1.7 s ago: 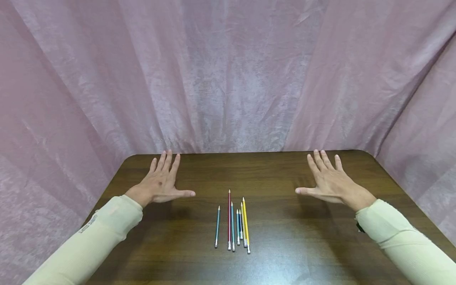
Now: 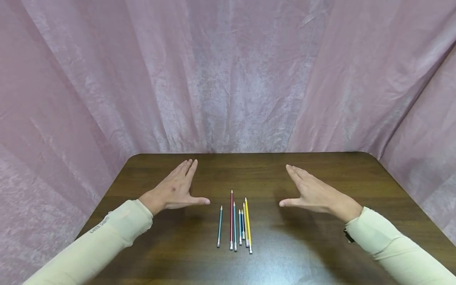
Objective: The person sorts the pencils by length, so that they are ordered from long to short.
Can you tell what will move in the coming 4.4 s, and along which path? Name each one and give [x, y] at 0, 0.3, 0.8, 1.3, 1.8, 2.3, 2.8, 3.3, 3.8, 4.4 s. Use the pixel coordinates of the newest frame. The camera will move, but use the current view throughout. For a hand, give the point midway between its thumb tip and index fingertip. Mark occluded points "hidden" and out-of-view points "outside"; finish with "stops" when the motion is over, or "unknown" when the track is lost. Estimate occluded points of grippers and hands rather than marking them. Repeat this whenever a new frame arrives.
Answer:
red pencil: [232, 219] [232, 219] [232, 219] [232, 219] [232, 219] [232, 219] [231, 218] [231, 217] [229, 205] [216, 186]
long yellow pencil: [248, 225] [248, 225] [248, 225] [248, 225] [248, 225] [248, 225] [249, 224] [250, 222] [252, 212] [251, 194]
left hand: [201, 179] [206, 184] [217, 196] [223, 205] [228, 215] [228, 218] [228, 218] [231, 218] [229, 206] [215, 188]
right hand: [281, 183] [276, 186] [266, 198] [256, 208] [251, 214] [248, 220] [247, 220] [247, 219] [248, 209] [248, 193]

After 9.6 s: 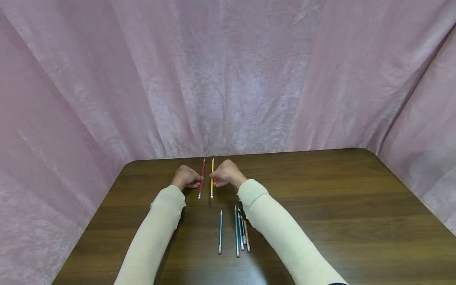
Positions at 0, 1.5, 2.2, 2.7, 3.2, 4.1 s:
right hand: [210, 176] [208, 179] [209, 179] [208, 179] [210, 178] [221, 173]

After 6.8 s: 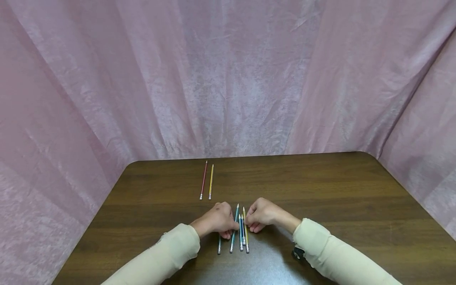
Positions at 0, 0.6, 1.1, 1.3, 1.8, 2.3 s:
long teal pencil: hidden [231, 217] [220, 207] [219, 206] [219, 201] [219, 193]
shorter yellow pencil: [246, 230] [246, 227] [245, 221] [246, 217] [247, 208] [248, 205]

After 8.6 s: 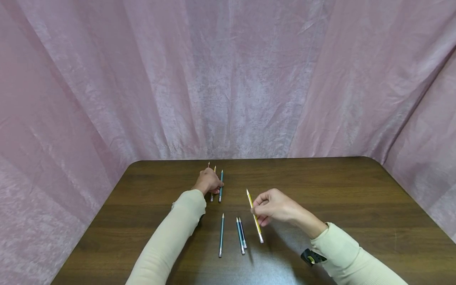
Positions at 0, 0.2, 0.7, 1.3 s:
shorter yellow pencil: [254, 215] [254, 215] [253, 211] [249, 201]
right hand: [250, 212] [250, 213] [249, 208] [246, 199]

